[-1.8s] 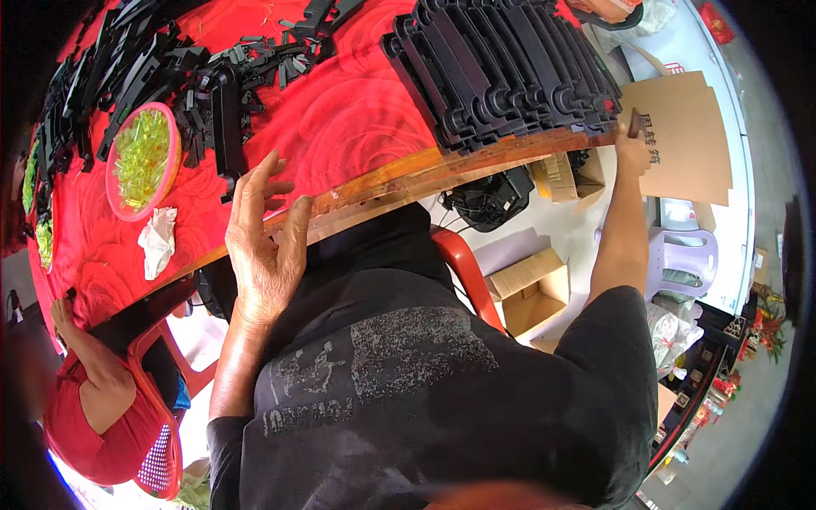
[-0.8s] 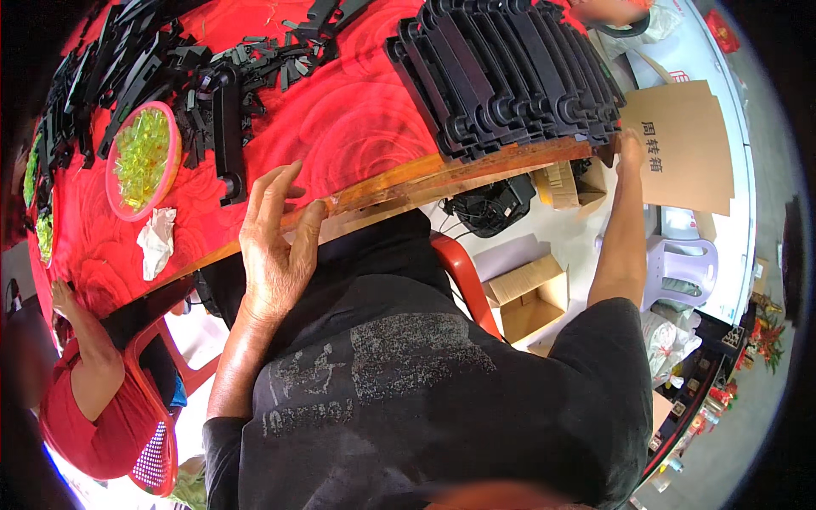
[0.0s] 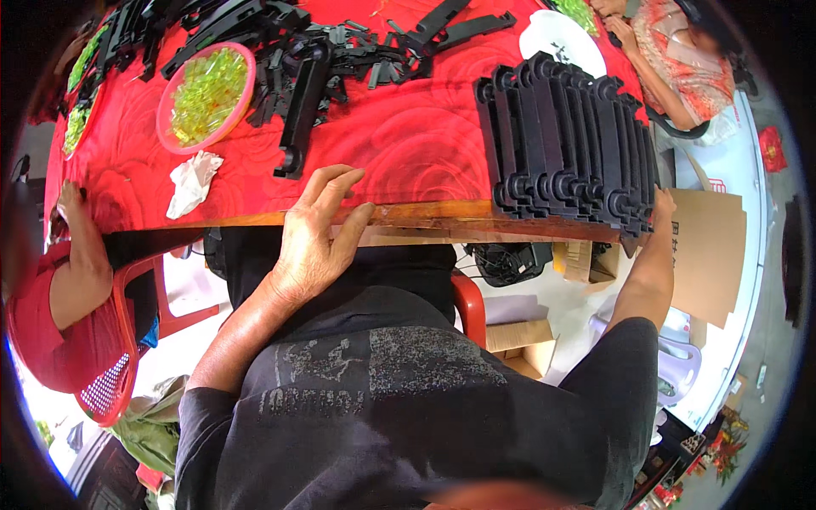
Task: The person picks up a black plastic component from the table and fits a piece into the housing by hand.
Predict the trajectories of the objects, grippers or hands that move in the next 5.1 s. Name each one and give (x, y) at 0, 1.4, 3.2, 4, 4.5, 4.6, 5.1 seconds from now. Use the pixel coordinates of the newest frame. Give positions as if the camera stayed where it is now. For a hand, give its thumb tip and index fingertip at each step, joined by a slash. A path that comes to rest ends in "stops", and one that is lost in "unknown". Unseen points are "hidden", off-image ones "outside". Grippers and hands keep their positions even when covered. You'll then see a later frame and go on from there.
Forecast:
long black plastic housing: (302, 107) (302, 107) (378, 121) (367, 141) stops
left hand: (365, 211)/(361, 175) (366, 209)/(368, 180) (369, 197)/(350, 158) (356, 175)/(359, 127) (353, 175)/(356, 131) (353, 173)/(355, 130) (356, 166)/(355, 119)
right hand: (651, 186)/(664, 185) (652, 199)/(654, 192) (413, 110)/(380, 101) (391, 123)/(369, 119) (384, 127)/(362, 123) (385, 126)/(361, 123) (392, 127)/(366, 122)

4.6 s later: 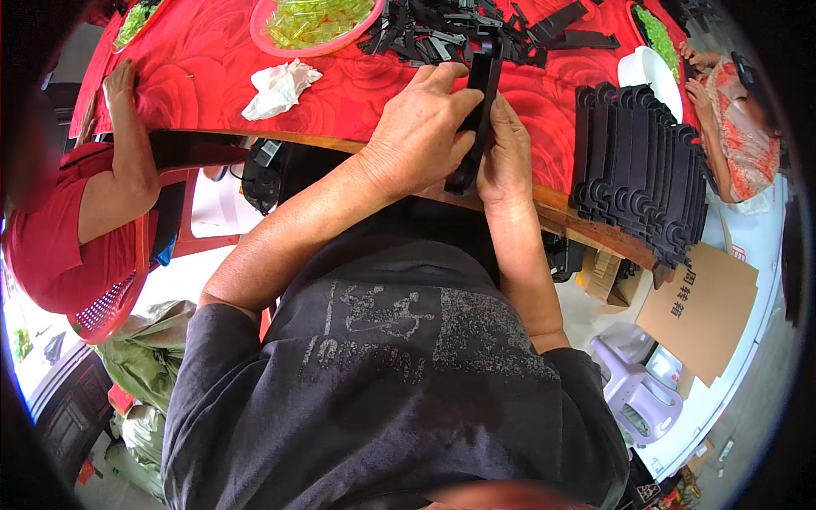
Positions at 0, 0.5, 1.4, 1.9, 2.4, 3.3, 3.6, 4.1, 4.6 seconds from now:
long black plastic housing: (478, 111) (482, 109) (500, 112) (496, 118) (500, 118) (510, 121) (513, 119) stops
left hand: (462, 130)/(478, 91) (469, 125)/(482, 81) (485, 136)/(496, 88) (478, 139)/(494, 98) (487, 138)/(495, 109) (493, 131)/(504, 116) (491, 141)/(502, 126) (496, 146)/(510, 117) (493, 140)/(511, 105)
right hand: (502, 98)/(477, 88) (507, 101)/(481, 88) (528, 112)/(497, 100) (519, 114)/(492, 105) (526, 116)/(500, 105) (534, 119)/(508, 105) stops

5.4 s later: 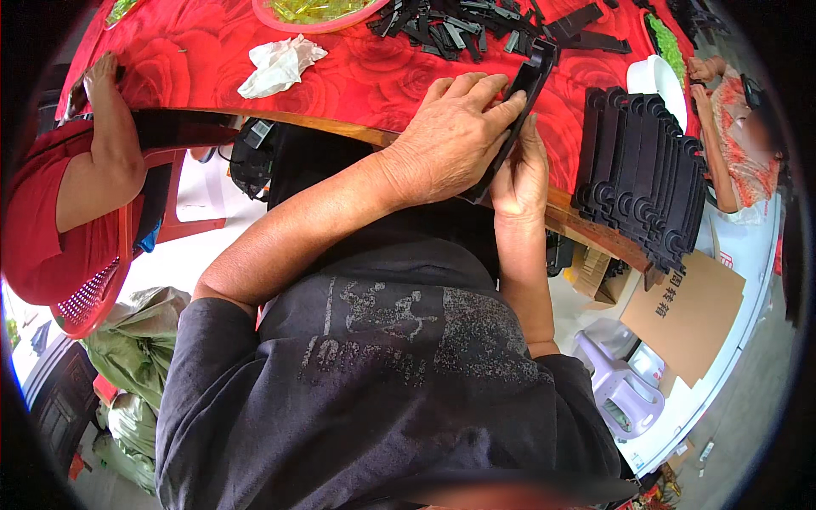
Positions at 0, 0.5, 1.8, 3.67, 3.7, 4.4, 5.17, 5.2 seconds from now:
long black plastic housing: (518, 119) (509, 120) (511, 121) (525, 131) (525, 131) (526, 137) (516, 129) (517, 129)
left hand: (499, 134)/(521, 96) (491, 135)/(516, 93) (495, 135)/(523, 93) (496, 191)/(520, 131) (497, 191)/(521, 131) (489, 185)/(522, 128) (480, 183)/(515, 127) (480, 184)/(515, 128)
right hand: (532, 118)/(514, 98) (527, 120)/(509, 100) (531, 122)/(509, 101) (557, 132)/(529, 111) (557, 133)/(529, 112) (553, 139)/(523, 117) (537, 136)/(513, 116) (537, 136)/(513, 116)

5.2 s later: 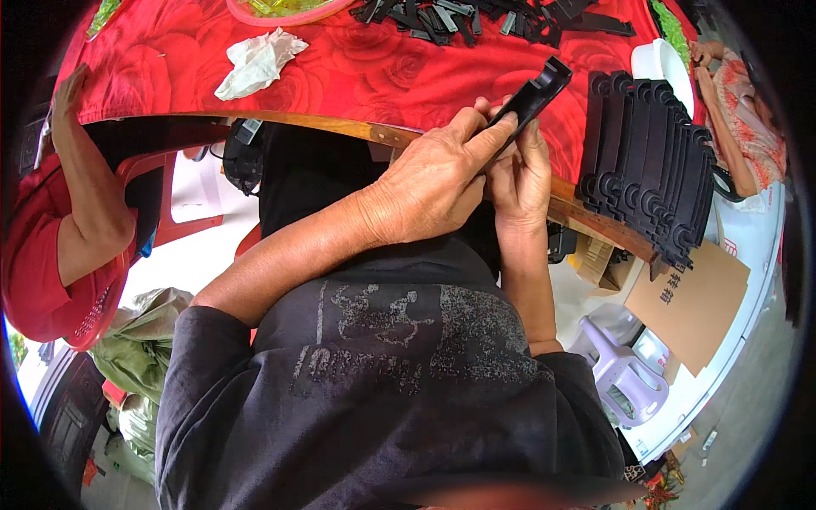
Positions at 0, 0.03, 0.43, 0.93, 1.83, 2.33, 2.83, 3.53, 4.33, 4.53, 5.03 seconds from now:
left hand: (475, 175)/(511, 115) (475, 177)/(511, 116) (478, 178)/(508, 116) (481, 177)/(504, 136) (479, 174)/(515, 109) (477, 177)/(508, 114) (476, 181)/(504, 119) (480, 183)/(507, 129) (482, 174)/(514, 113) stops

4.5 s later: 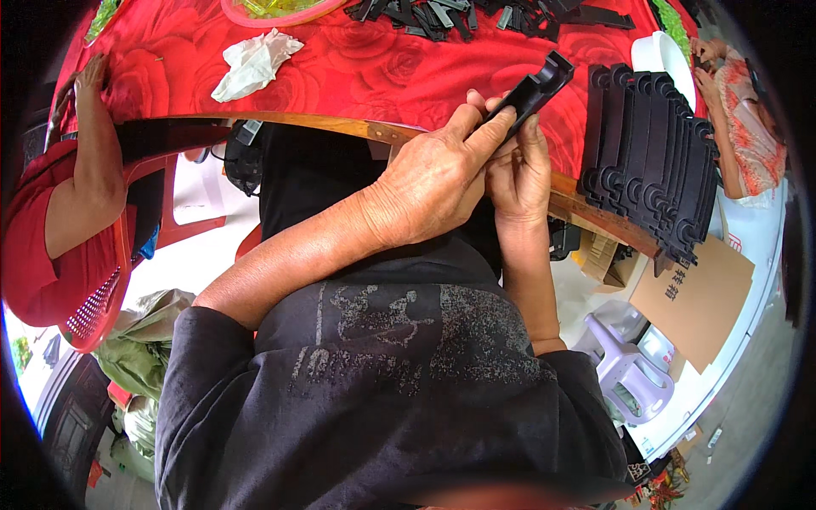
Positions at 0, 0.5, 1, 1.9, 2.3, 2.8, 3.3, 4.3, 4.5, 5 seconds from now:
long black plastic housing: (516, 112) (517, 111) (513, 122) (508, 128) (505, 126) (512, 130) (502, 144) (526, 144) (533, 147) (530, 140)
left hand: (477, 170)/(508, 108) (482, 167)/(511, 111) (485, 190)/(507, 140) (493, 149)/(486, 141) (490, 144)/(482, 139) (477, 150)/(519, 89) (486, 154)/(500, 115) (482, 109)/(487, 81) (479, 145)/(488, 120) (468, 160)/(488, 140)
right hand: (543, 119)/(501, 98) (545, 115)/(503, 96) (548, 116)/(519, 96) (548, 113)/(513, 94) (544, 115)/(508, 95) (550, 112)/(517, 88) (529, 111)/(504, 90) (539, 123)/(506, 89) (544, 121)/(497, 99) (586, 171)/(513, 108)

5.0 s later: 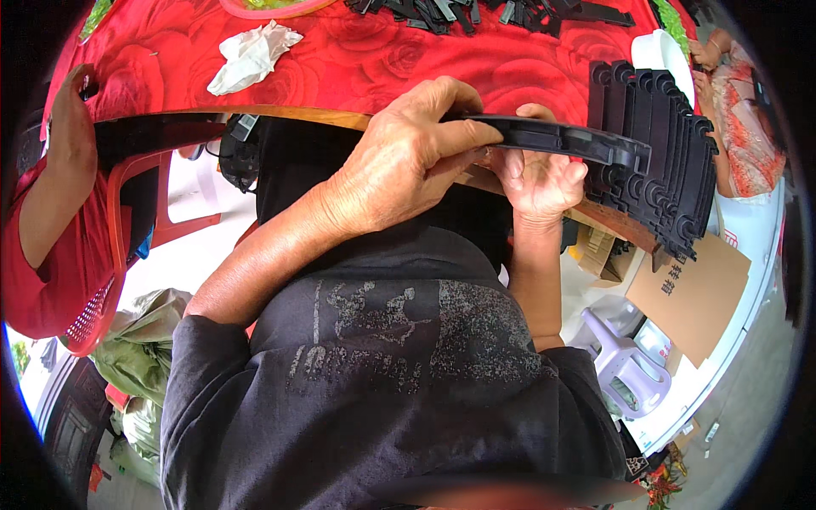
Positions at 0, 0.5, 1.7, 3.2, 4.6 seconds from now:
long black plastic housing: (535, 135) (542, 153) (536, 153) (535, 156) (534, 160)
left hand: (472, 155)/(493, 135) (480, 183)/(490, 147) (484, 169)/(499, 151) (498, 178)/(490, 178) (512, 182)/(494, 193)
right hand: (591, 168)/(518, 103) (545, 176)/(513, 121) (555, 170)/(502, 125) (545, 184)/(507, 136) (530, 204)/(490, 163)

